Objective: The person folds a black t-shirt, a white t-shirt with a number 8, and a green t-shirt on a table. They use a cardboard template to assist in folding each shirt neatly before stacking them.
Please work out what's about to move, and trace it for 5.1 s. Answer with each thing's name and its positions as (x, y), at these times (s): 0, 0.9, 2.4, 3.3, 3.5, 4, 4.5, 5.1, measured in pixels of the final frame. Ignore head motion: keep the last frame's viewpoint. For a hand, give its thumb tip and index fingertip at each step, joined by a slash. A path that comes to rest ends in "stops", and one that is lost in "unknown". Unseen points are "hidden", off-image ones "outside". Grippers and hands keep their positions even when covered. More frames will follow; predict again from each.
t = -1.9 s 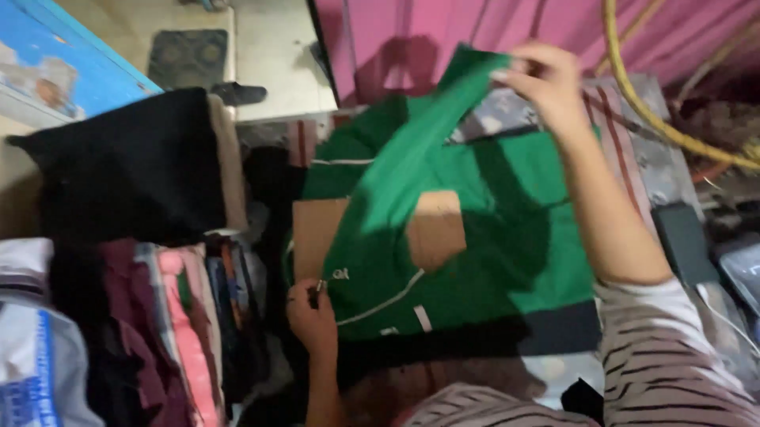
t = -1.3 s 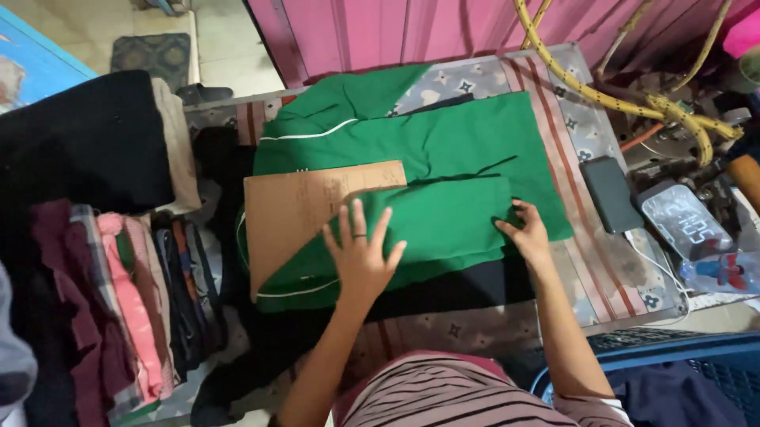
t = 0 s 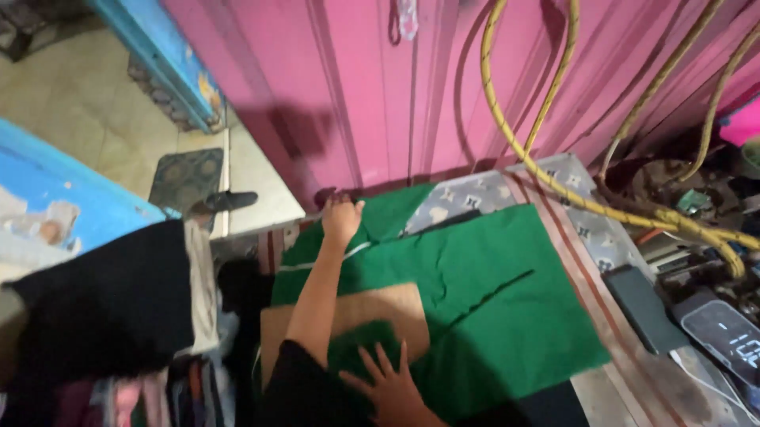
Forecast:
green collared shirt: (437, 302) (421, 345) (406, 350) (411, 354) (414, 349) (439, 349) (442, 403) (421, 349)
left hand: (359, 204)/(345, 196) outside/(347, 422) (344, 425)/(346, 421) (346, 423)/(345, 414) (351, 425)/(345, 417) outside outside (315, 297)/(303, 284)
right hand: (360, 397)/(347, 374) (349, 392)/(342, 357) (562, 323)/(581, 309) (592, 349)/(597, 358) (572, 341)/(583, 326) (325, 372)/(344, 330) outside (486, 276)/(480, 271)

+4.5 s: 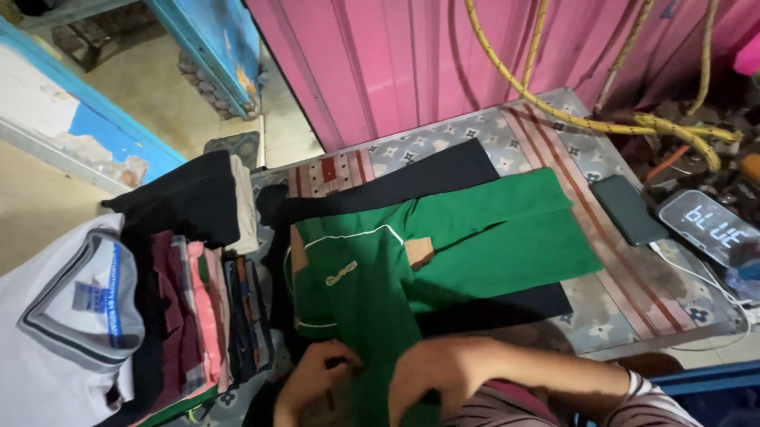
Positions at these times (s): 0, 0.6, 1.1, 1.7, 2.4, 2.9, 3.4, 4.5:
green collared shirt: (430, 259) (426, 258) (420, 261) (420, 257) (429, 255) (430, 256) (428, 249) (436, 243)
left hand: (344, 361)/(358, 360) (335, 219)/(325, 211) (322, 215)/(312, 227) (324, 218)/(314, 223) (330, 253)/(334, 243) (337, 258)/(337, 240) (320, 223)/(320, 229) (349, 231)/(331, 243)
right hand: (432, 420)/(392, 421) (482, 189)/(477, 188) (551, 168)/(564, 174) (524, 172)/(541, 168) (386, 380)/(386, 362) (386, 387)/(376, 373) (538, 205)/(533, 202) (377, 244)/(366, 237)

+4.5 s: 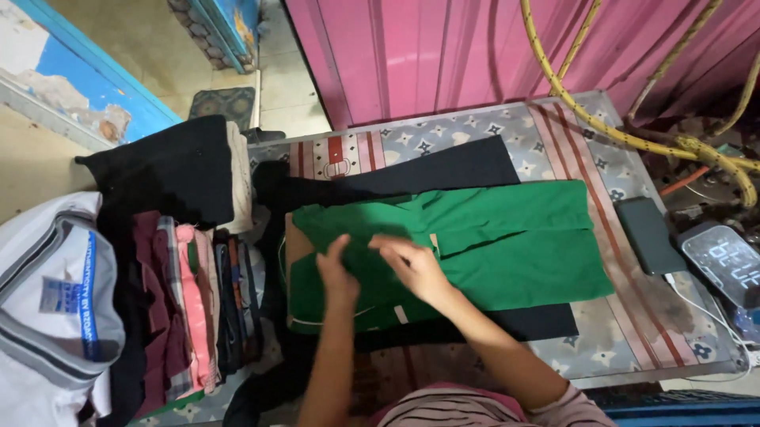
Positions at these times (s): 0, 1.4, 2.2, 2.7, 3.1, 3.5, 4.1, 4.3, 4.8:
green collared shirt: (445, 255) (442, 259) (417, 262) (418, 265) (419, 263) (380, 265) (361, 262) stops
left hand: (352, 231)/(329, 237) (291, 242)/(284, 244) (365, 241)/(343, 218) (363, 241)/(342, 218) (362, 242)/(339, 219) (332, 231)/(339, 211) (305, 268)/(296, 254) (302, 270)/(284, 260) (344, 333)/(346, 342)
right hand: (383, 250)/(371, 242) (402, 204)/(406, 206) (556, 219)/(586, 227) (565, 233)/(589, 234) (555, 226)/(570, 228) (392, 226)/(402, 217) (374, 341)/(372, 320) (381, 360)/(371, 323) (374, 266)/(375, 226)

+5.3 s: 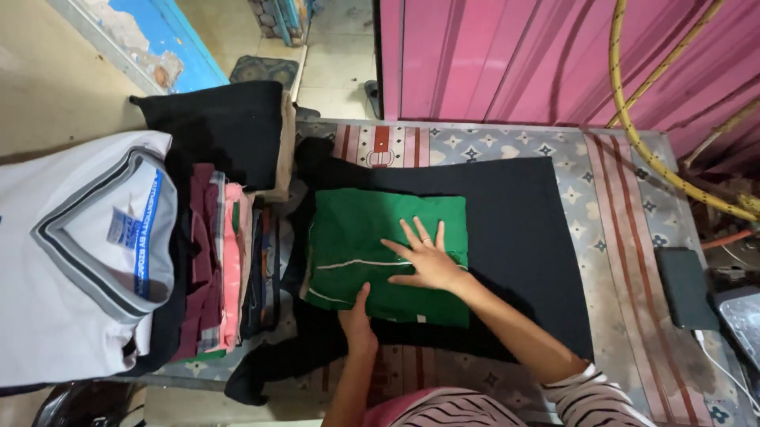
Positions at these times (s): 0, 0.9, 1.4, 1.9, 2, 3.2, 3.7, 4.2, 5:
green collared shirt: (386, 255) (438, 270) (443, 270) (436, 273) (437, 272) (401, 125) outside (103, 262) (28, 270)
cardboard folding template: hidden (516, 325) (559, 288) (600, 335) stops
left hand: (364, 283)/(347, 276) (466, 306)/(454, 282) (435, 272)/(417, 236) (466, 232)/(460, 205) (471, 232)/(466, 202) (271, 209)/(249, 190) outside outside outside
right hand: (390, 280)/(383, 238) (520, 269)/(515, 265) (604, 301)/(602, 288) (578, 371)/(567, 360) (522, 366)/(516, 352) (581, 33)/outside outside outside (24, 233)/(118, 196)

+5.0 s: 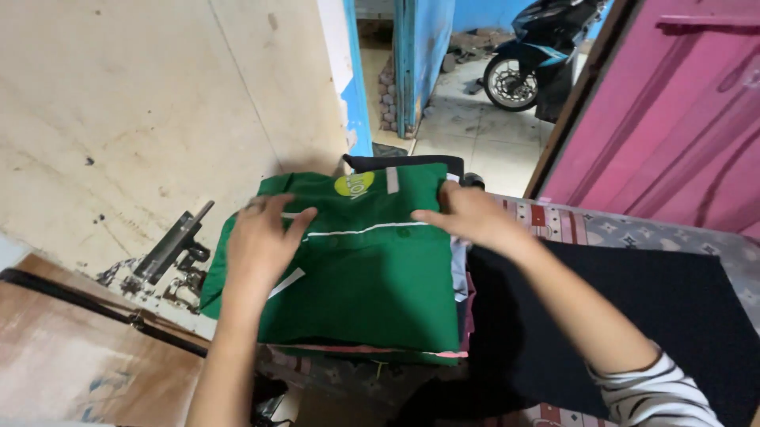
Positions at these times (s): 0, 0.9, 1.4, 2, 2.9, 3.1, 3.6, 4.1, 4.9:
green collared shirt: (350, 259) (359, 242) (357, 238) (365, 240) (353, 245) stops
left hand: (314, 210)/(291, 199) (312, 181)/(304, 181) (321, 227)/(304, 187) (298, 319)/(304, 272) (326, 225)/(312, 211) (361, 193)/(344, 174) (369, 207)/(354, 191) (362, 222)/(348, 199) (403, 260)/(389, 212)
right hand: (407, 226)/(440, 215) (388, 290)/(389, 223) (392, 288)/(389, 218) (426, 322)/(415, 310) (420, 234)/(427, 227) (361, 230)/(379, 188) (372, 237)/(386, 199) (384, 253)/(401, 198) (446, 326)/(444, 300)

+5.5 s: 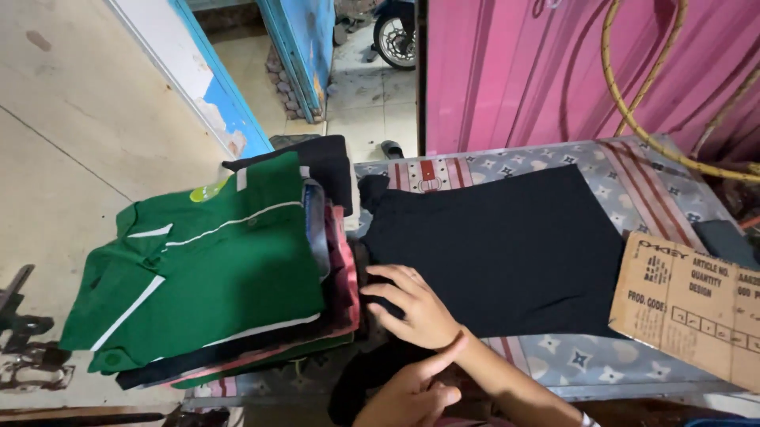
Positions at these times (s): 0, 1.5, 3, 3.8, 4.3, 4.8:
cardboard folding template: (691, 308) (691, 308) (539, 256) (446, 261) (442, 251) (442, 251)
black t-shirt: (487, 255) (487, 255) (487, 255) (487, 255) (527, 252) (530, 217)
left hand: (455, 392)/(466, 336) (463, 304)/(485, 306) (455, 269)/(450, 263) (391, 306)/(370, 305) (373, 401)/(363, 415) (341, 271)/(347, 261)
right hand: (371, 307)/(363, 293) (631, 333)/(618, 352) (576, 377)/(573, 372) (581, 321)/(584, 314) (620, 312)/(657, 324) (630, 255)/(634, 259)

